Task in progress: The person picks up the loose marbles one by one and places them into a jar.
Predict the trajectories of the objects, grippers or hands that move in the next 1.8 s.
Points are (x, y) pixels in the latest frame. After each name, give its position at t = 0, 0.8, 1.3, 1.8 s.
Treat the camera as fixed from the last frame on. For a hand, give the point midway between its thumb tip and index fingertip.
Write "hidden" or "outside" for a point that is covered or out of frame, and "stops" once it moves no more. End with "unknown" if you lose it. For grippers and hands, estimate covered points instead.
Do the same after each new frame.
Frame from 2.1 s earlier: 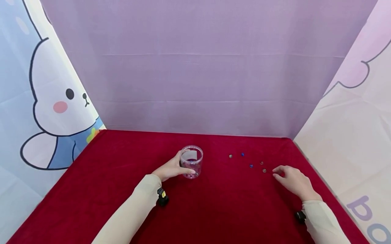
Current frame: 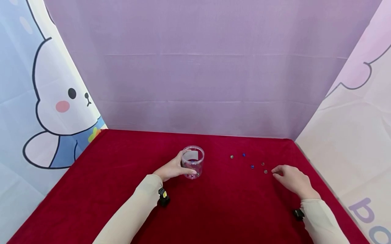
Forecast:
clear glass marble: (274, 172) (262, 164) (251, 160) (236, 154)
right hand: (272, 175) (260, 166) (250, 163) (235, 157)

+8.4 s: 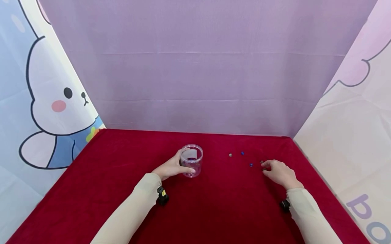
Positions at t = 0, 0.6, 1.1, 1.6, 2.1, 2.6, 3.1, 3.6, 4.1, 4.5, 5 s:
gray-green glass marble: (264, 170) (263, 168) (260, 166) (254, 162) (248, 158) (239, 154) (226, 147) (214, 146) (204, 147) (199, 148) (198, 151)
right hand: (262, 170) (262, 171) (259, 169) (254, 165) (248, 160) (239, 157) (226, 151) (214, 149) (203, 151) (198, 152) (196, 153)

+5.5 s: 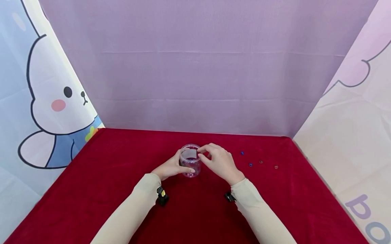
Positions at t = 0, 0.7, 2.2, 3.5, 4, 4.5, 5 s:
right hand: (198, 155) (205, 155) (232, 158) (248, 161) (248, 165) stops

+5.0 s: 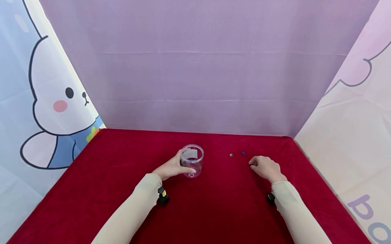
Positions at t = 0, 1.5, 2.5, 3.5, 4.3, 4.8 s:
blue glass marble: (251, 165) (237, 153) (223, 150) (206, 150) (198, 153) hidden
right hand: (250, 167) (236, 155) (221, 152) (204, 152) (196, 155) (197, 156)

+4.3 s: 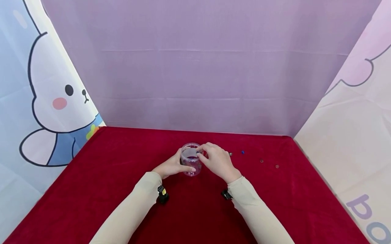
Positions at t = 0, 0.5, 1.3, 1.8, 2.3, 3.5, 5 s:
right hand: (196, 154) (197, 155) (206, 154) (215, 154) (221, 153) (230, 152) (229, 157)

